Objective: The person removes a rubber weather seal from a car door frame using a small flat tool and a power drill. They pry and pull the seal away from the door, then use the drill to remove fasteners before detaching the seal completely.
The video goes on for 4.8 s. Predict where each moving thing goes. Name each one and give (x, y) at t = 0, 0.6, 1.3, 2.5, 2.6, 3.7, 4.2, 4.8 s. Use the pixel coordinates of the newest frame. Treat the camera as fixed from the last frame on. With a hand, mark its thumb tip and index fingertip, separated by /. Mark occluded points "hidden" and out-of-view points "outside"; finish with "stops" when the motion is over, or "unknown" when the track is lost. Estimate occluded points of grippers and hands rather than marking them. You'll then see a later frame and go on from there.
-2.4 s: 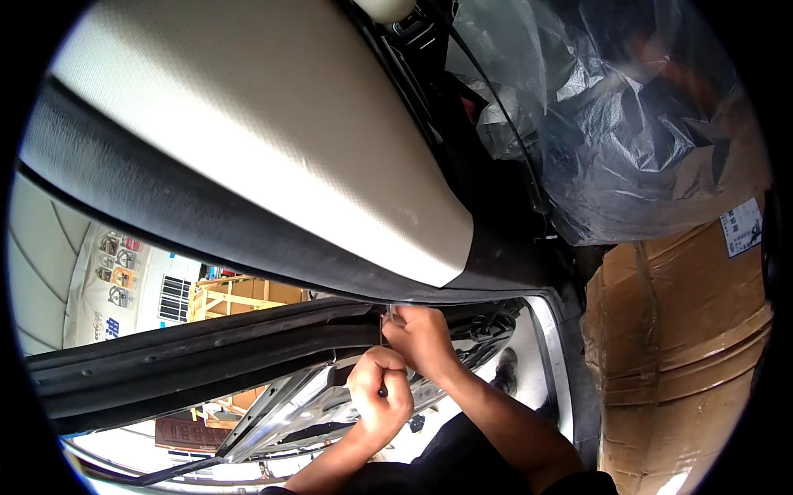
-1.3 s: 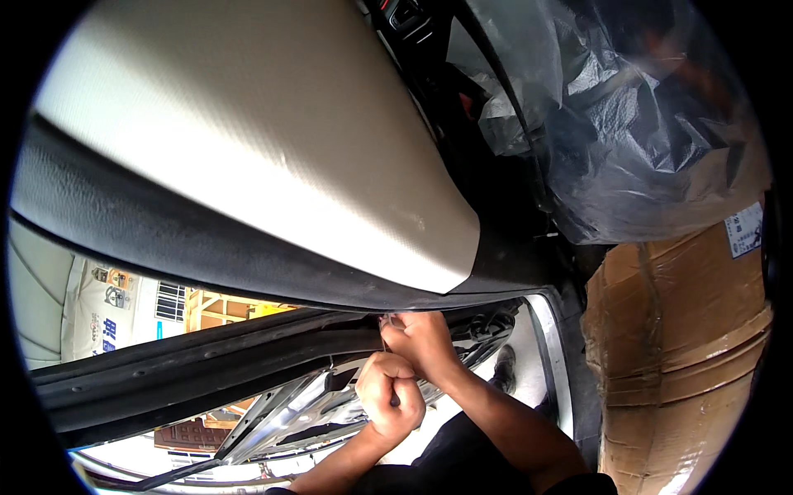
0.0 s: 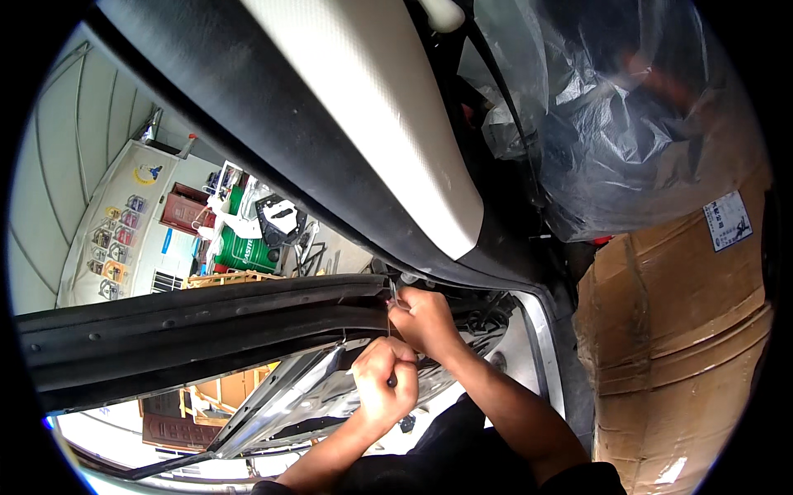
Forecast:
flat metal pry tool: (395, 295) (394, 295) (392, 300) (418, 296) (434, 300) (408, 288) (401, 291) (411, 294)
small blue-handled screwdriver: (392, 371) (396, 369) (403, 373) (357, 405) (365, 397) hidden hidden hidden
black rubber door seal: (291, 325) (291, 325) (291, 325) (291, 325) (291, 325) (323, 311) (327, 314) (319, 313)
left hand: (400, 358)/(407, 361) (401, 354)/(408, 355) (401, 350)/(412, 353) (379, 400)/(386, 401) (389, 392)/(394, 389) (411, 360)/(396, 337) (410, 363)/(399, 338) (417, 361)/(403, 338)
right hand: (392, 302)/(398, 305) (391, 304)/(398, 309) (392, 309)/(395, 311) (409, 306)/(420, 305) (424, 309)/(439, 308) (411, 295)/(422, 293) (409, 297)/(420, 296) (429, 303)/(433, 302)

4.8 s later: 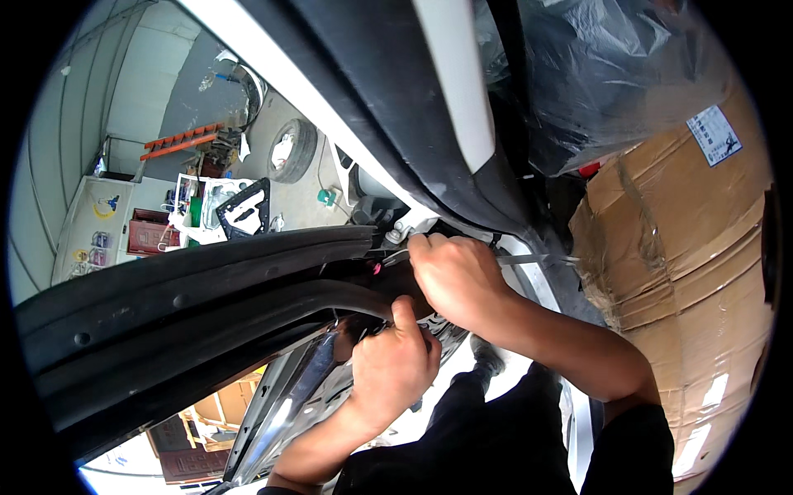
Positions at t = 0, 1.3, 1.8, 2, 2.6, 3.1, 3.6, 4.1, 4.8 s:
flat metal pry tool: (401, 256) (403, 251) (404, 259) (395, 266) (473, 261) (471, 269) (468, 263) (463, 253) (377, 264)
small blue-handled screwdriver: hidden hidden hidden hidden (389, 333) (390, 332) (391, 333) (388, 329) (405, 335)
left hand: (425, 333)/(403, 309) (420, 325)/(374, 276) (408, 324)/(367, 275) (400, 327)/(363, 276) (397, 323)/(361, 275) (396, 322)/(360, 273) (396, 322)/(362, 274) (396, 318)/(363, 275) (403, 325)/(387, 287)
right hand: (424, 263)/(429, 260) (419, 271)/(417, 261) (416, 265)/(423, 262) (406, 268)/(408, 261) (399, 267)/(401, 262) (396, 275)/(396, 268) (394, 273)/(393, 264) (388, 267)/(385, 260) (380, 271)/(396, 271)

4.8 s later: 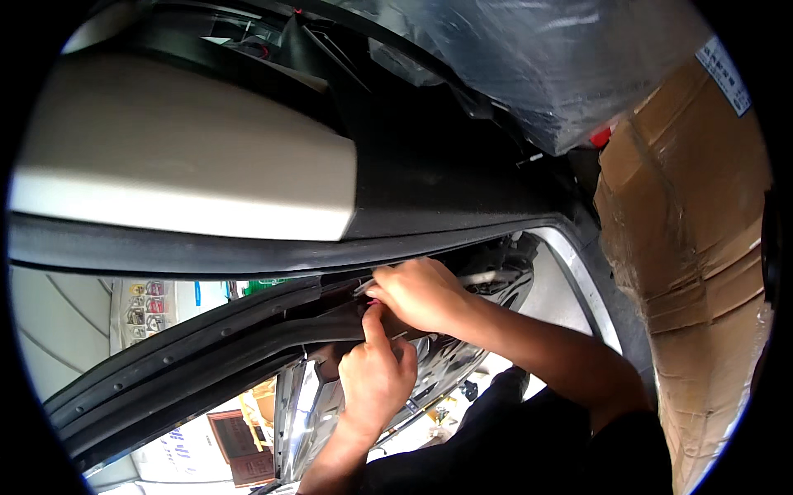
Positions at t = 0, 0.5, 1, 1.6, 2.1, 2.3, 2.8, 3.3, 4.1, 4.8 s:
flat metal pry tool: (368, 286) (409, 293) (437, 293) (435, 372) (414, 423) (394, 445) (374, 494) (400, 484) outside outside
small blue-handled screwdriver: (398, 353) (427, 383) (415, 383) (402, 401) (383, 434) (371, 450) (351, 489) (391, 488) outside outside
black rubber door seal: (285, 333) (277, 340) (257, 349) stops
pink plastic clip: (374, 301) (410, 303) (432, 306) (448, 373) (426, 425) (404, 450) (385, 474) (498, 434) hidden hidden
left hand: (396, 343)/(377, 308) (433, 378)/(421, 329) (432, 374)/(426, 350) (440, 396)/(431, 373) (412, 432)/(410, 421) (393, 451)/(394, 440) (359, 484)/(358, 480) (392, 480)/(391, 478) (456, 493)/(463, 491) outside
right hand: (370, 293)/(389, 289) (412, 300)/(409, 295) (427, 307)/(420, 303) (440, 384)/(452, 381) (422, 437)/(420, 428) (396, 460)/(399, 453) (381, 477)/(387, 476) (491, 427)/(497, 432) (515, 395)/(527, 390) (451, 429)/(457, 421)

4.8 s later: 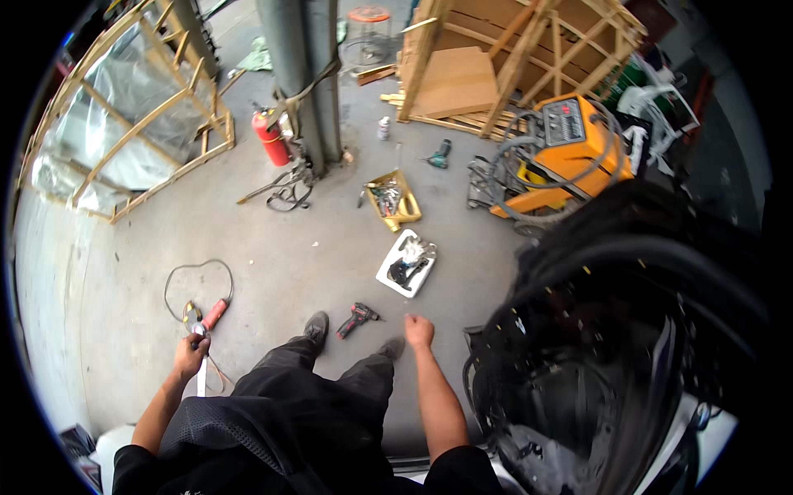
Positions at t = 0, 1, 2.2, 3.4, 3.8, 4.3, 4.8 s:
flat metal pry tool: (202, 369) (301, 308) outside outside outside stops
small blue-handled screwdriver: (196, 343) (299, 285) (531, 492) outside outside outside outside
left hand: (208, 342)/(207, 345) (318, 292)/(313, 291) (542, 494)/(527, 489) outside outside outside outside
right hand: (405, 314)/(410, 319) (378, 378)/(384, 375) outside outside outside stops

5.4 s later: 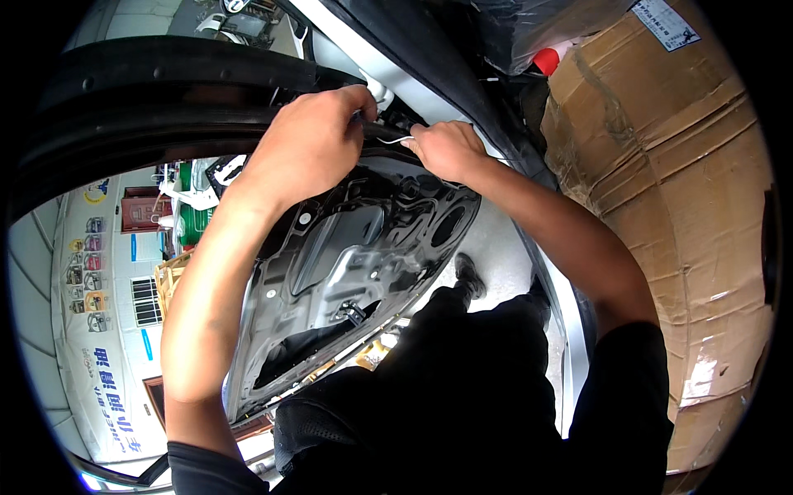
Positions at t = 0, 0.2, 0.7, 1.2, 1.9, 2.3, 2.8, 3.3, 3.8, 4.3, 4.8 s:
flat metal pry tool: (405, 139) (406, 137) (379, 249) (376, 306) (388, 302) (400, 296) (410, 294) (412, 240) (430, 151) (413, 143) (412, 142)
small blue-handled screwdriver: (357, 118) (357, 143) (359, 202) (333, 288) (344, 290) (355, 283) (365, 282) (384, 194) (359, 180) (349, 168) (345, 166)
black rubber door seal: (235, 121) (239, 123) (260, 116) (286, 112) (284, 126) (282, 128) (283, 128) (268, 123) (268, 123) (268, 134) (266, 135)
left hand: (353, 126)/(361, 113) (349, 130)/(360, 121) (361, 223)/(373, 221) (345, 288)/(359, 282) (358, 288)/(370, 281) (368, 280)/(383, 274) (378, 279)/(391, 272) (390, 214)/(399, 214) (372, 181)/(374, 172) (363, 169)/(366, 155) (359, 168)/(362, 157)
right hand: (407, 144)/(424, 143) (407, 142)/(425, 139) (378, 250)/(388, 238) (384, 129)/(392, 129) (379, 131)/(384, 134) (374, 136)/(383, 142) (377, 140)/(382, 144) (428, 259)/(424, 230) (438, 155)/(452, 158) (419, 149)/(418, 138) (416, 149)/(425, 142)

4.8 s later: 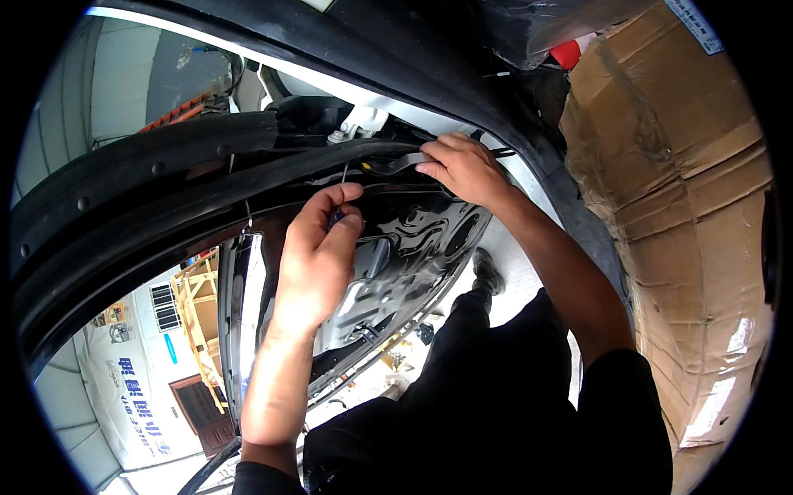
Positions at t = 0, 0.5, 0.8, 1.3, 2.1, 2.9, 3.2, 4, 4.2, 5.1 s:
small blue-handled screwdriver: (337, 214) (331, 203) (340, 184) (352, 201) (386, 281) (377, 251) (385, 274) (388, 282) (385, 262) (400, 290)
black rubber door seal: (245, 182) (239, 180) (237, 182) (232, 177) (242, 172) (243, 173) (239, 175) (243, 165) (247, 161) (250, 167)
left hand: (352, 218)/(356, 198) (327, 214)/(331, 192) (326, 212)/(323, 198) (331, 231)/(337, 210) (379, 292)/(383, 276) (367, 274)/(368, 252) (383, 280)/(387, 262) (397, 284)/(399, 270) (393, 265)/(397, 260) (409, 294)/(403, 305)
right hand: (420, 167)/(431, 157) (404, 163)/(423, 150) (402, 165)/(420, 158) (401, 164)/(420, 159) (409, 161)/(426, 157) (408, 167)/(430, 161) (410, 165)/(438, 164) (404, 173)/(437, 175) (402, 170)/(435, 176) (426, 162)/(444, 152)

